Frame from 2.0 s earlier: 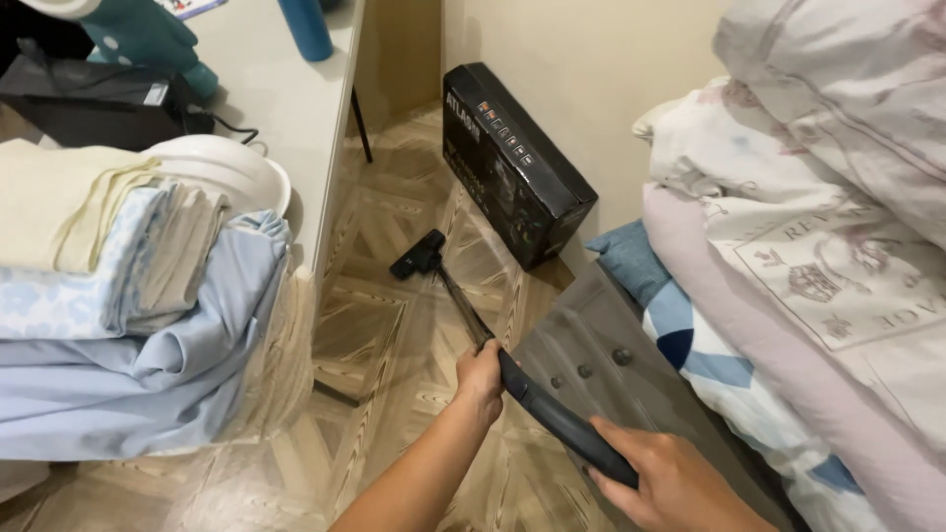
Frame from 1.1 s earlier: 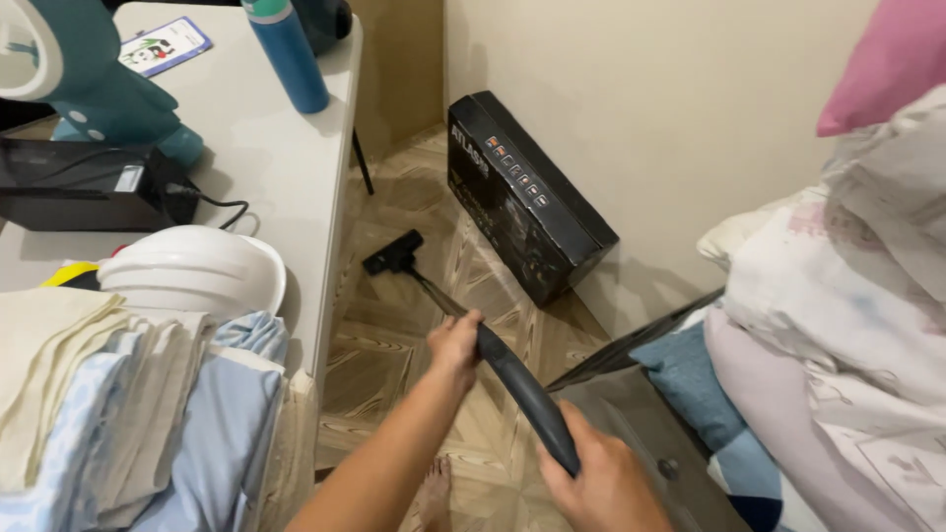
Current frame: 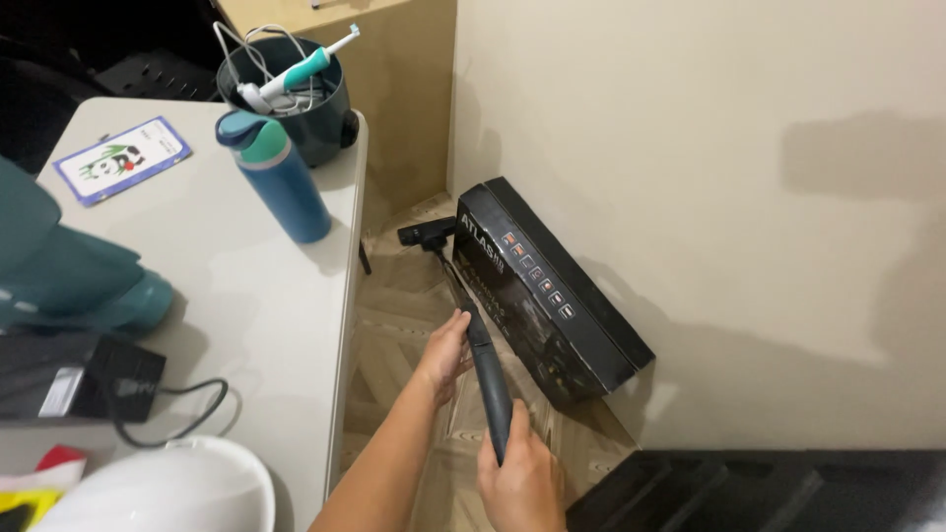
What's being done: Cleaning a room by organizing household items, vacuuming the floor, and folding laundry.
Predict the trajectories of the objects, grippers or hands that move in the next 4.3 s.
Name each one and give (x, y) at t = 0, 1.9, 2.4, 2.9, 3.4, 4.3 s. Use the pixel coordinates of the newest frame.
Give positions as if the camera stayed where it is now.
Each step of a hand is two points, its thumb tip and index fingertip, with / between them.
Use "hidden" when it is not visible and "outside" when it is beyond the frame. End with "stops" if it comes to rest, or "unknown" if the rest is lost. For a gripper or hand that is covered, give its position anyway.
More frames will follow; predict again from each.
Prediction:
vacuum cleaner wand with black handle and floor nozzle: (471, 318) (578, 466) (517, 378) (632, 513) outside outside
left hand: (466, 315)/(459, 309) (584, 455)/(582, 450) (500, 391)/(500, 368) outside/(642, 508) outside outside
right hand: (486, 435)/(520, 393) outside outside/(633, 484) outside outside outside

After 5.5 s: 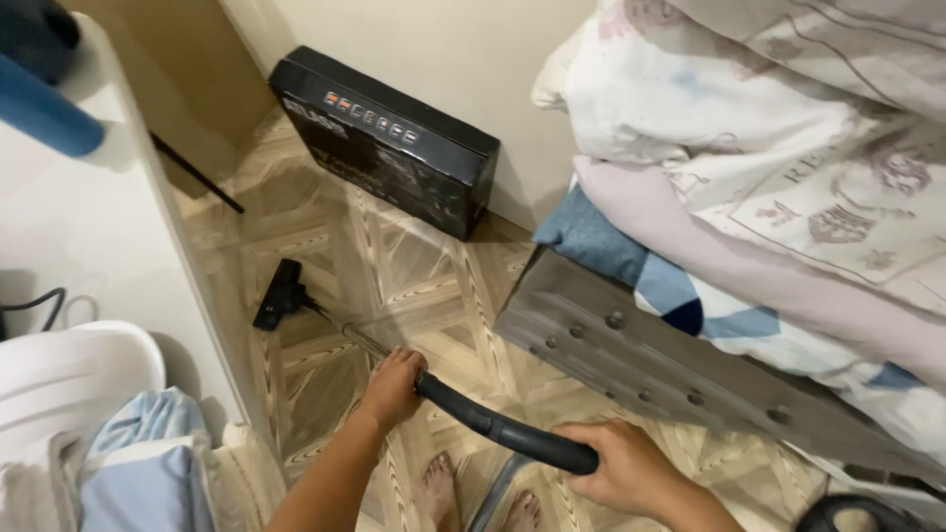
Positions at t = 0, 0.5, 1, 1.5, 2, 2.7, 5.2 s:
vacuum cleaner wand with black handle and floor nozzle: (414, 378) (633, 471) (626, 442) (458, 319) (347, 296) (350, 264) (364, 331)
black Atlas cardboard box: (387, 142) (387, 142) (387, 142) (387, 142) (387, 142) (421, 169) (304, 229)
left hand: (428, 391)/(427, 369) outside/(687, 520) (637, 475)/(645, 424) (467, 355)/(467, 317) (380, 319)/(379, 303) (385, 284)/(390, 277) (417, 355)/(418, 345)
right hand: (576, 481)/(549, 440) outside outside/(793, 511) (531, 356)/(522, 326) (408, 272)/(423, 271) (486, 237)/(512, 222) unknown

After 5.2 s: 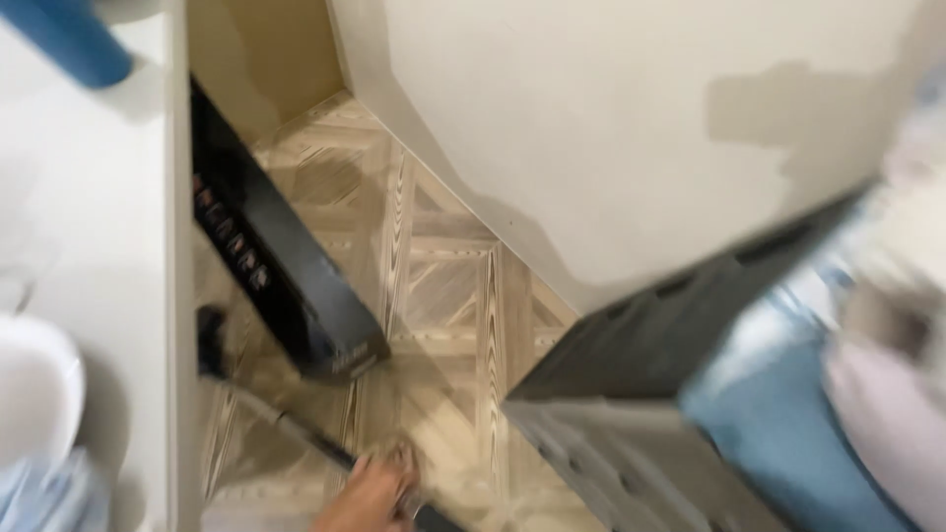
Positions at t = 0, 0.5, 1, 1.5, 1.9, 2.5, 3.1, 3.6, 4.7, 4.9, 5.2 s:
vacuum cleaner wand with black handle and floor nozzle: (333, 451) outside outside outside (390, 339) (346, 189) (381, 279) (482, 415) outside outside outside
left hand: (402, 510)/(407, 491) outside outside (502, 527)/(507, 495) (405, 334)/(416, 342) (346, 239)/(350, 234) (379, 320)/(396, 277) (483, 455)/(501, 399) outside outside outside

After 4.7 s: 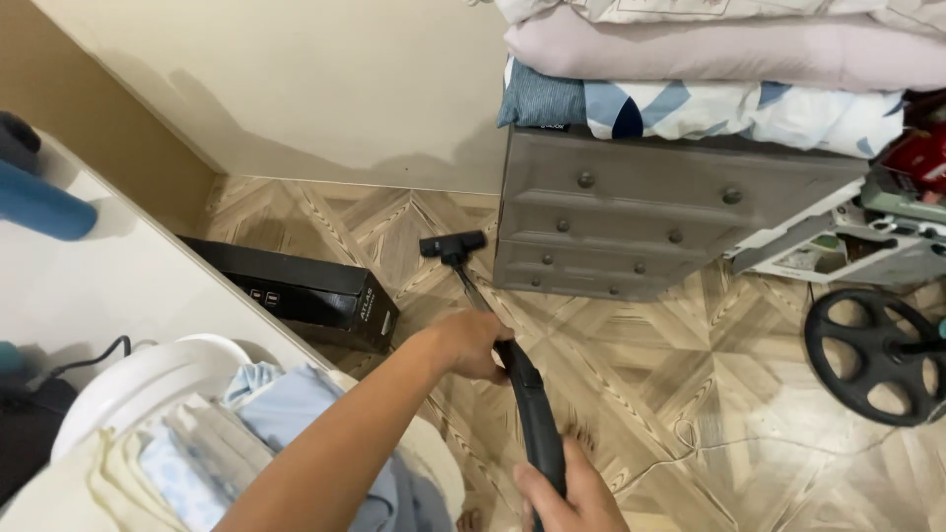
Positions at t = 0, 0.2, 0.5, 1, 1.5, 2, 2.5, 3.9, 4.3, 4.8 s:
vacuum cleaner wand with black handle and floor nozzle: (498, 335) (487, 345) (470, 327) (474, 337) (496, 357) (622, 502) outside (855, 515) outside outside
left hand: (503, 387)/(503, 350) (488, 388)/(491, 349) (465, 355)/(464, 307) (467, 373)/(477, 316) (477, 379)/(502, 342) outside/(625, 493) outside (803, 513)/(831, 485) outside outside
right hand: (522, 469)/(529, 449) (492, 457)/(510, 441) (448, 397)/(464, 395) (458, 419)/(473, 426) (512, 465)/(522, 466) outside outside outside outside outside

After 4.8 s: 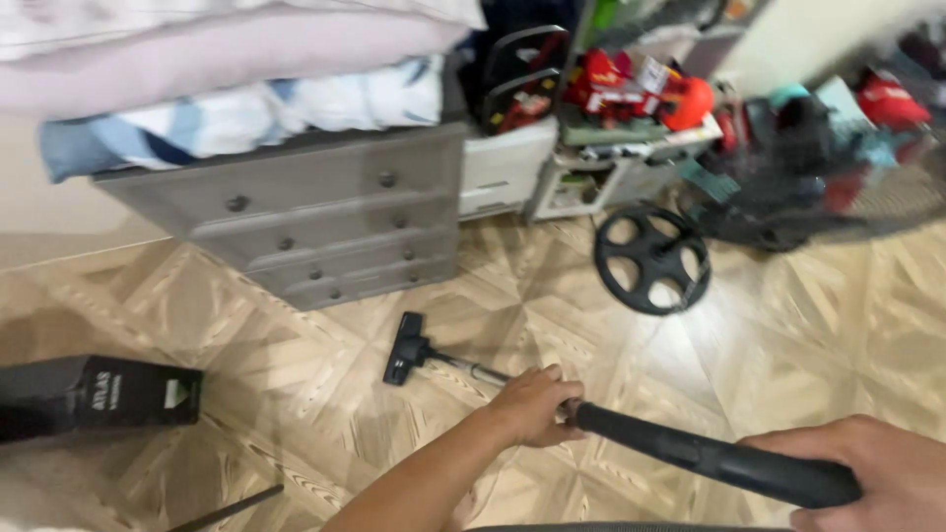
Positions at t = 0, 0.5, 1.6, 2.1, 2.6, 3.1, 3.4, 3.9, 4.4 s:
vacuum cleaner wand with black handle and floor nozzle: (573, 412) (332, 373) outside outside (78, 382) (44, 414) outside outside (11, 411)
black Atlas cardboard box: (89, 396) (89, 396) (89, 396) (89, 396) (97, 389) (32, 356) outside (25, 246) (11, 217)
left hand: (582, 440)/(574, 415) (368, 384)/(352, 367) outside outside (111, 345)/(106, 341) (84, 393)/(79, 386) (51, 397)/(58, 399) (86, 362)/(87, 362) (118, 338)/(118, 337)
right hand: (797, 519)/(738, 458) (500, 362)/(459, 339) outside outside (35, 372)/(33, 330) (4, 382)/outside (20, 324)/outside (84, 241)/(24, 201) (76, 230)/(28, 188)

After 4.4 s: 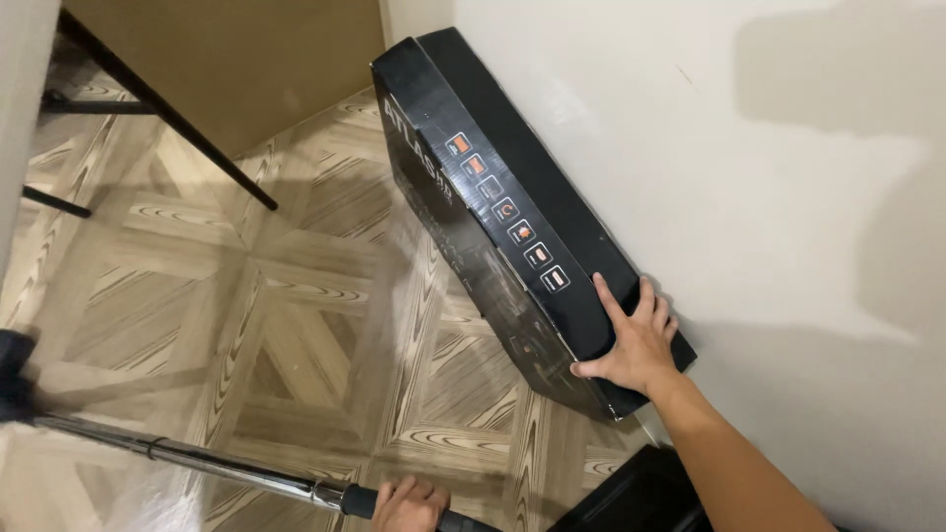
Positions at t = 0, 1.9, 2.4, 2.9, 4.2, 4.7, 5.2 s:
vacuum cleaner wand with black handle and floor nozzle: (288, 483) outside hidden outside outside hidden hidden
black Atlas cardboard box: (510, 229) (553, 252) stops
left hand: (445, 513)/(444, 497) outside unknown
right hand: (575, 379)/(595, 278) outside unknown

